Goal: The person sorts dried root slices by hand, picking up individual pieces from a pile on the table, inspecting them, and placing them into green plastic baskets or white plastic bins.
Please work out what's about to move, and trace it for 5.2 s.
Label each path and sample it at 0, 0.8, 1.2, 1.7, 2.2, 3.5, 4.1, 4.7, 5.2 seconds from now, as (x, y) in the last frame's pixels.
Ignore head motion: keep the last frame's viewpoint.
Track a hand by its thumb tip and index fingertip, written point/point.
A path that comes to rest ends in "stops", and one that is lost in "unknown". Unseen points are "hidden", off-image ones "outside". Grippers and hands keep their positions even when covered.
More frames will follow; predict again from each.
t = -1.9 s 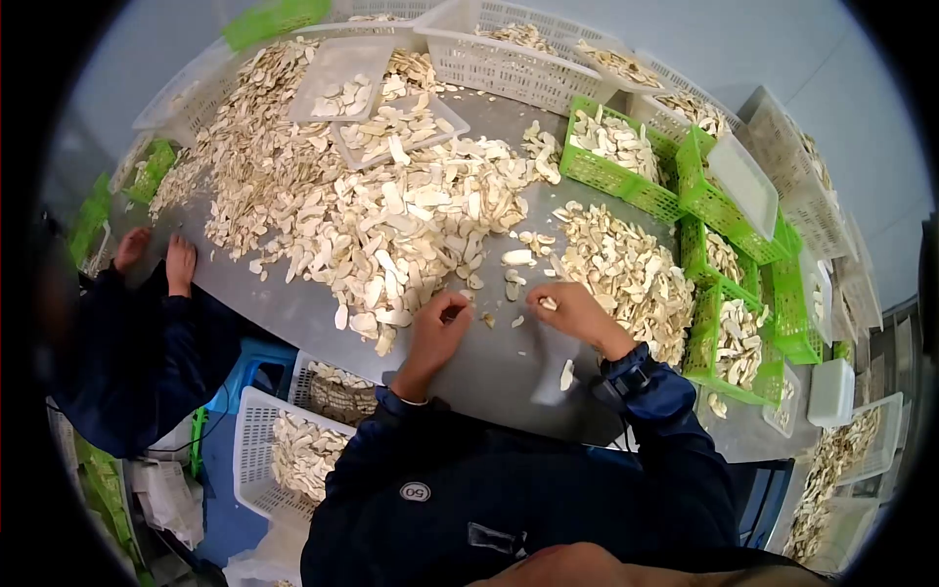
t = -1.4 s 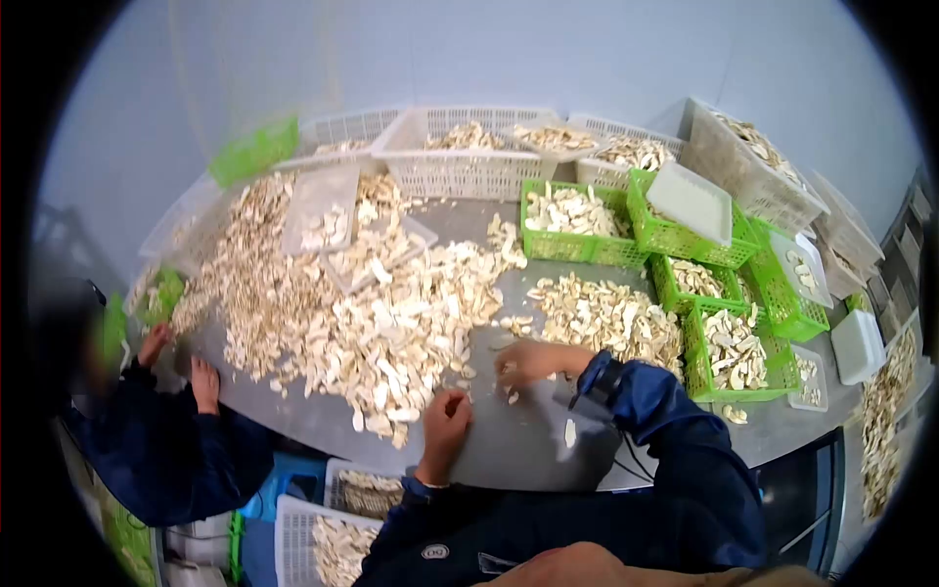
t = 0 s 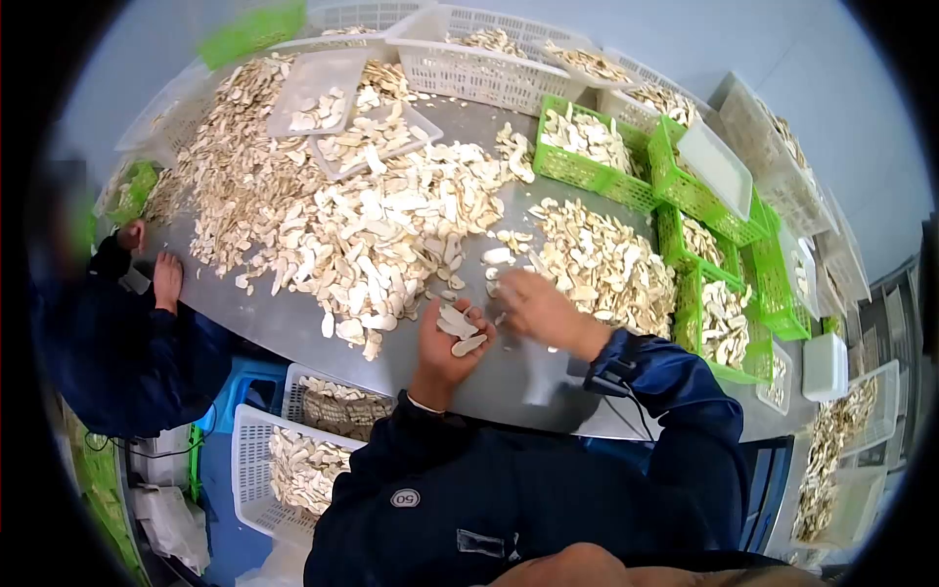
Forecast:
curved pale root slice: hidden hidden hidden (531, 245) (479, 306) hidden hidden hidden hidden
left hand: (433, 299)/(463, 303) (431, 300)/(457, 304) (438, 301)/(466, 304) (463, 308)/(480, 308) (477, 313)/(474, 322) (470, 311)/(483, 309) (467, 308)/(479, 308) (427, 298)/(452, 296) (434, 298)/(451, 300)
right hand: (514, 319)/(502, 296) (531, 274)/(528, 258) (554, 272)/(547, 254) (538, 255)/(535, 247) (503, 314)/(502, 312) (445, 168)/(443, 181) (424, 219)/(429, 214) (446, 253)/(457, 250) (410, 220)/(409, 213)

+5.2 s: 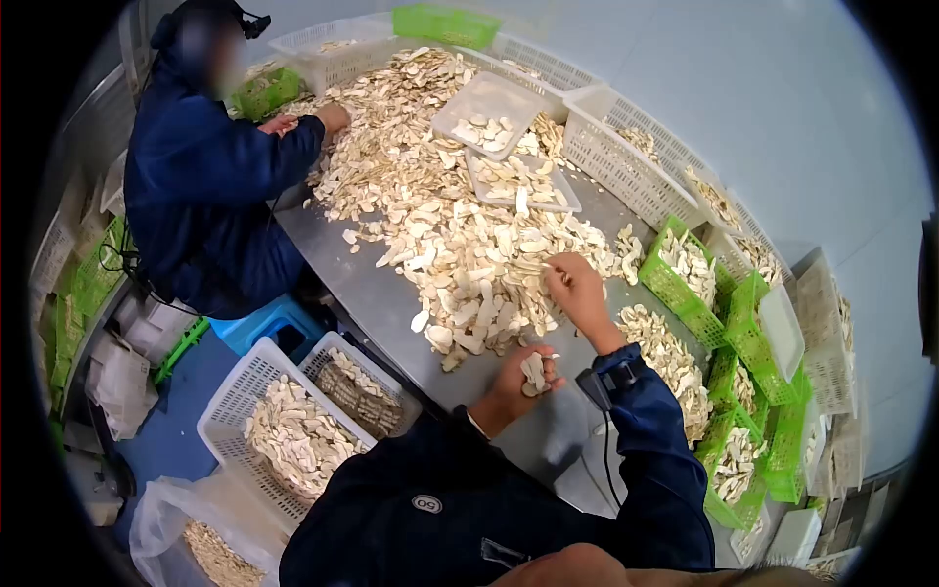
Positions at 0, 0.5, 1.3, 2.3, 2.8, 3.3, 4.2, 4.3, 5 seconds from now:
left hand: (532, 346)/(546, 354) (524, 340)/(545, 346) (552, 362)/(549, 369) (557, 362)/(558, 366) (550, 359)/(549, 373) (554, 362)/(552, 376) stops
right hand: (550, 272)/(551, 266) (547, 289)/(548, 278) (566, 363)/(566, 362) (569, 369)/(567, 373) (572, 368)/(563, 368) (575, 368)/(572, 375) (566, 365)/(565, 373) (569, 363)/(566, 369) (572, 366)/(572, 373)

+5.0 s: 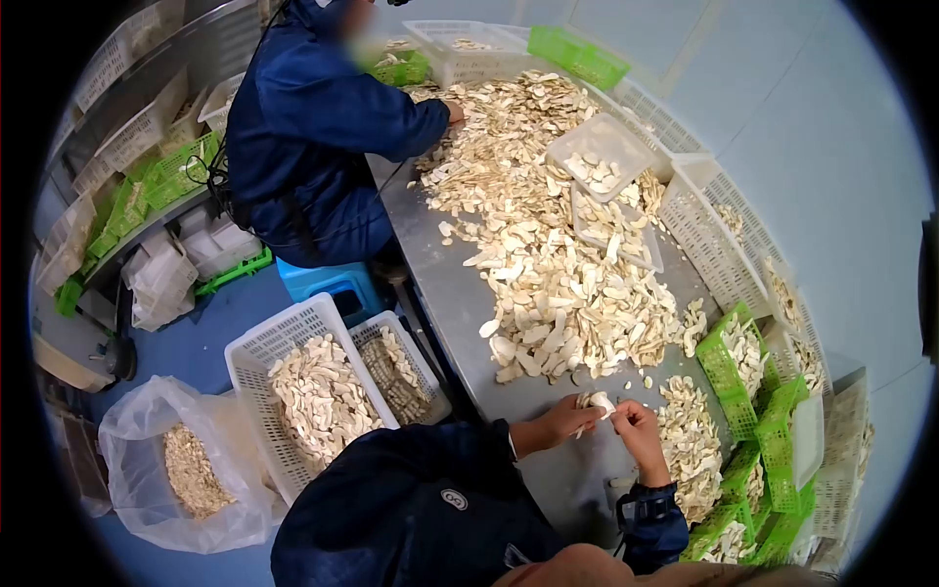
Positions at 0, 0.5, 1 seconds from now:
broad white root slice: (602, 402) (602, 404) (633, 397)
right hand: (614, 413)/(612, 420) (616, 414)/(612, 417) (644, 405)/(634, 416)

